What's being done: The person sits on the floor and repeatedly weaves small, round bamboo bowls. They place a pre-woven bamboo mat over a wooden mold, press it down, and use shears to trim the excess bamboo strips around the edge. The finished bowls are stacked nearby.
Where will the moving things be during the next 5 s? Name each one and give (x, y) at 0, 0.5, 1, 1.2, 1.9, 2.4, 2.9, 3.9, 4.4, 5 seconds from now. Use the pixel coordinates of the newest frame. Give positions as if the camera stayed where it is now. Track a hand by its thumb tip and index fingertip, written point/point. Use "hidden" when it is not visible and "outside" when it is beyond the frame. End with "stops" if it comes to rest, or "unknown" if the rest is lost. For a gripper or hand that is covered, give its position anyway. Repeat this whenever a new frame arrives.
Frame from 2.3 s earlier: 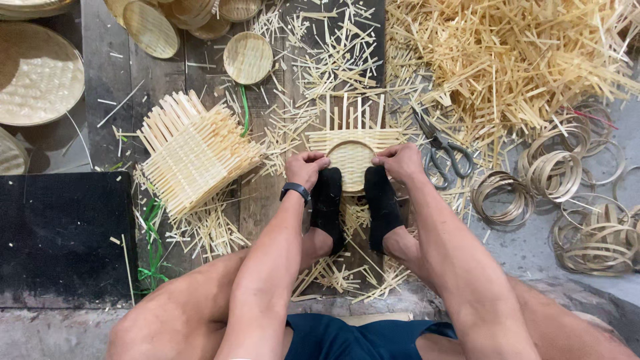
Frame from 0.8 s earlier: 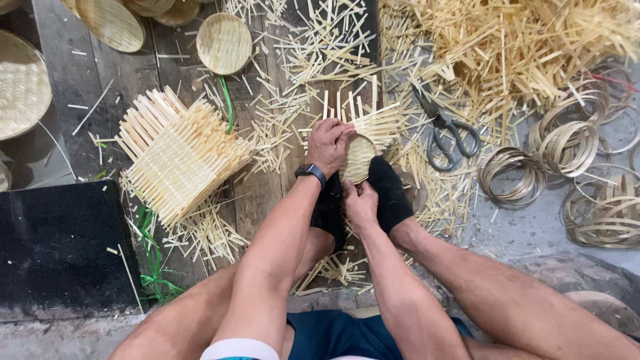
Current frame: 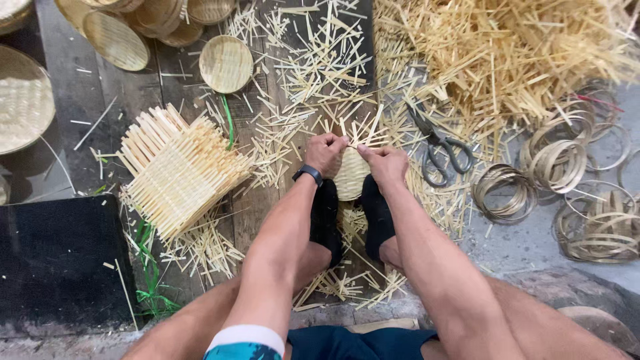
metal shears: (437, 143) (437, 143) (439, 142) (434, 146) (421, 190) (421, 188) (412, 187) (408, 164) (411, 164) (413, 167)
round wooden mold: hidden (360, 164) (360, 171) (358, 175) (365, 164) (363, 165) (369, 170) (376, 168) (369, 167) (369, 168)
woven bamboo mat: (351, 170) (362, 141) (368, 176) (366, 177) (371, 158) (366, 161) (369, 168) (376, 167) (369, 167) (369, 168)
left hand: (344, 141)/(342, 151) (345, 147)/(349, 132) (344, 173)/(358, 152) (344, 193)/(367, 167) (369, 171)/(361, 150) (369, 175)/(361, 152) (378, 179)/(370, 157) (386, 176)/(368, 154) (371, 181)/(369, 158) (379, 185)/(377, 164)
right hand: (360, 150)/(369, 161) (627, 122)/outside (445, 169)/(458, 159) (435, 175)/(453, 153) (419, 208)/(435, 195) (419, 205)/(441, 193) (414, 202)/(432, 196) (417, 174)/(437, 166) (422, 169)/(435, 165) (420, 174)/(436, 166)

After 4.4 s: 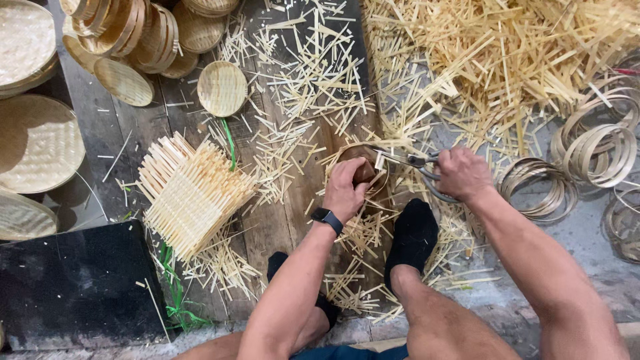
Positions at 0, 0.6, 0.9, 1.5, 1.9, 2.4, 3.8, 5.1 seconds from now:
metal shears: (416, 162) (418, 166) (418, 167) (410, 167) (412, 166) (405, 167) (456, 142) (456, 142)
round wooden mold: (363, 170) (364, 171) (367, 169) (367, 174) (361, 174) (361, 176) (370, 186) (369, 185)
woven bamboo mat: (363, 170) (363, 171) (363, 170) (363, 174) (359, 174) (360, 176) (367, 188) (362, 177)
left hand: (367, 184)/(362, 160) (375, 189)/(371, 166) (362, 188)/(366, 165) (367, 188)/(361, 165) (358, 188)/(350, 167) (369, 190)/(361, 170) (345, 167)/(347, 169) (351, 165)/(352, 159)
right hand: (432, 165)/(449, 160) (429, 172)/(448, 161) (438, 168)/(448, 166) (425, 177)/(442, 164) (425, 177)/(443, 167) (419, 180)/(438, 163) (388, 178)/(389, 181) (371, 201)/(381, 190)

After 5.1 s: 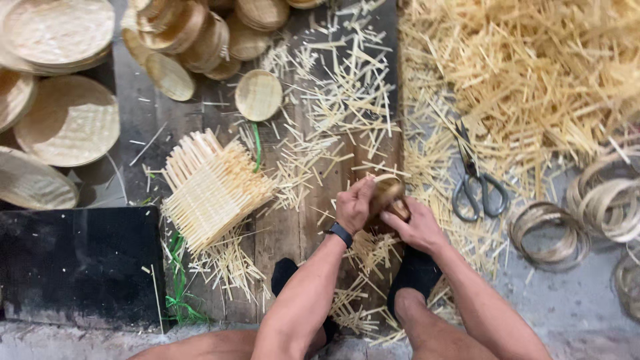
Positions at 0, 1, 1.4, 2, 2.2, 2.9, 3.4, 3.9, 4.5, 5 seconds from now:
round wooden mold: (389, 201) (357, 204) (342, 202) (342, 202) (342, 202) (342, 202) hidden hidden hidden hidden
woven bamboo mat: (215, 194) (215, 194) (207, 186) (217, 170) (225, 168) (301, 170) (355, 192) (360, 189) stops
left hand: (369, 182)/(369, 176) (351, 192)/(353, 192) (238, 219)/(201, 171) (251, 186)/(239, 173) (227, 193)/(214, 195) (269, 176)/(267, 177) (331, 195)/(315, 178) (332, 193)/(310, 176) (349, 226)/(358, 219) outside/(457, 351)
right hand: (385, 218)/(395, 209) (397, 202)/(386, 195) (387, 204)/(386, 200) (396, 201)/(392, 201) (397, 202)/(392, 201) (417, 186)/(403, 182) (380, 199)/(385, 188) (415, 186)/(424, 176) (628, 230)/outside (639, 243)/outside

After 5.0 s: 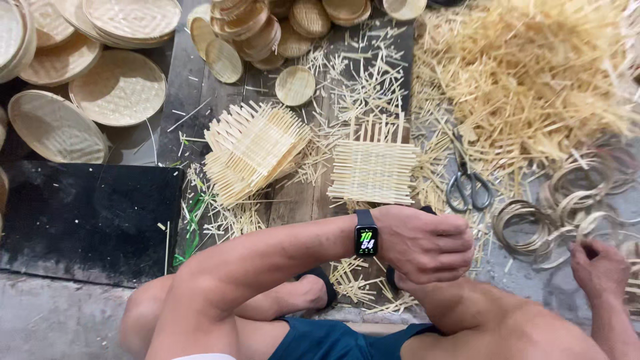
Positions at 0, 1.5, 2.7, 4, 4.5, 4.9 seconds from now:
thin bamboo hoop: hidden (402, 238) (373, 165) (364, 176) (363, 178) (370, 176)
left hand: (446, 272)/(458, 254) (365, 136)/(371, 186) (343, 147)/(342, 146) (343, 174)/(338, 170) (342, 167)/(339, 168) (372, 156)/(371, 152)
right hand: (568, 241)/(579, 243) (382, 183)/(388, 181) (397, 163)/(403, 159) (385, 174)/(390, 171) (383, 176)/(387, 172) (374, 199)/(371, 206)

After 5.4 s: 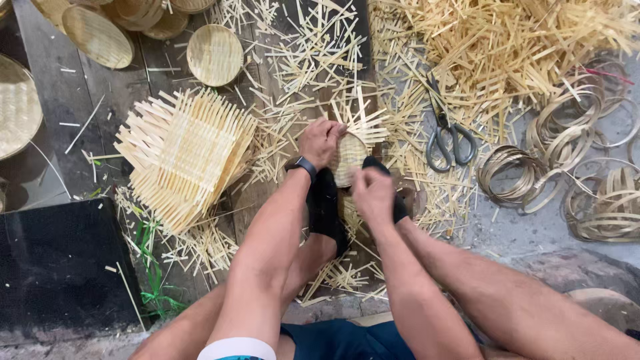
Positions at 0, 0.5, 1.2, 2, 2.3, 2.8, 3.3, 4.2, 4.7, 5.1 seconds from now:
metal shears: (445, 126) (445, 126) (445, 126) (438, 135) (437, 151) (404, 173) (404, 166) (400, 158) stops
round wooden mold: hidden hidden hidden (352, 185) (349, 161) (349, 160) (359, 166) stops
woven bamboo mat: (349, 155) (344, 157) (337, 160) (378, 195) (375, 155) (365, 157) (371, 164) (375, 161) (374, 161) (370, 164)
thin bamboo hoop: (348, 160) (342, 162) (335, 160) (351, 185) (348, 159) (349, 160) (356, 166) stops
left hand: (341, 126)/(339, 131) (336, 126)/(334, 133) (316, 137)/(315, 142) (348, 206)/(355, 174) (353, 179)/(350, 149) (360, 170)/(346, 149) (355, 174)/(354, 150) (369, 176)/(355, 154) (358, 180)/(363, 157) (364, 177)/(363, 160)
right hand: (353, 170)/(353, 180) (354, 139)/(368, 150) (336, 112)/(344, 132) (435, 168)/(456, 149) (439, 176)/(444, 166) (405, 189)/(424, 175) (409, 177)/(429, 163) (407, 170)/(428, 156) (419, 170)/(425, 159) (413, 162)/(426, 157)

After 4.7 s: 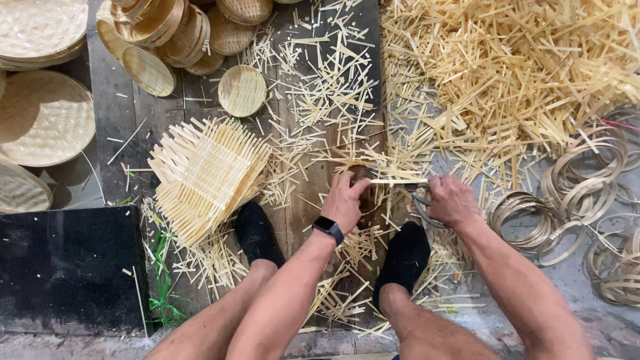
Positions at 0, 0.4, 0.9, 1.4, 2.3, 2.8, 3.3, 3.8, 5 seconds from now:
metal shears: (414, 186) (409, 185) (408, 184) (414, 197) (396, 188) (421, 190) (454, 161) stops
round wooden mold: (363, 188) (361, 189) (362, 191) (354, 187) (349, 190) (358, 192) (366, 198) (363, 197) (379, 205)
woven bamboo mat: (363, 187) (361, 189) (361, 189) (355, 186) (349, 190) (357, 192) (365, 197) (364, 201) (360, 198)
thin bamboo hoop: (361, 188) (360, 191) (359, 192) (352, 189) (347, 191) (355, 193) (365, 197) (364, 201) (360, 198)
left hand: (361, 202)/(367, 181) (367, 200)/(368, 183) (364, 204)/(362, 180) (364, 201)/(354, 177) (355, 198)/(347, 177) (358, 205)/(364, 185) (355, 179)/(353, 175) (347, 179)/(350, 177) (346, 170)/(352, 176)
right hand: (426, 197)/(434, 186) (420, 188)/(435, 184) (426, 188)/(433, 184) (425, 193)/(432, 191) (414, 202)/(428, 191) (434, 199)/(440, 190) (391, 194)/(393, 184) (385, 199)/(385, 203) (379, 214)/(382, 212)

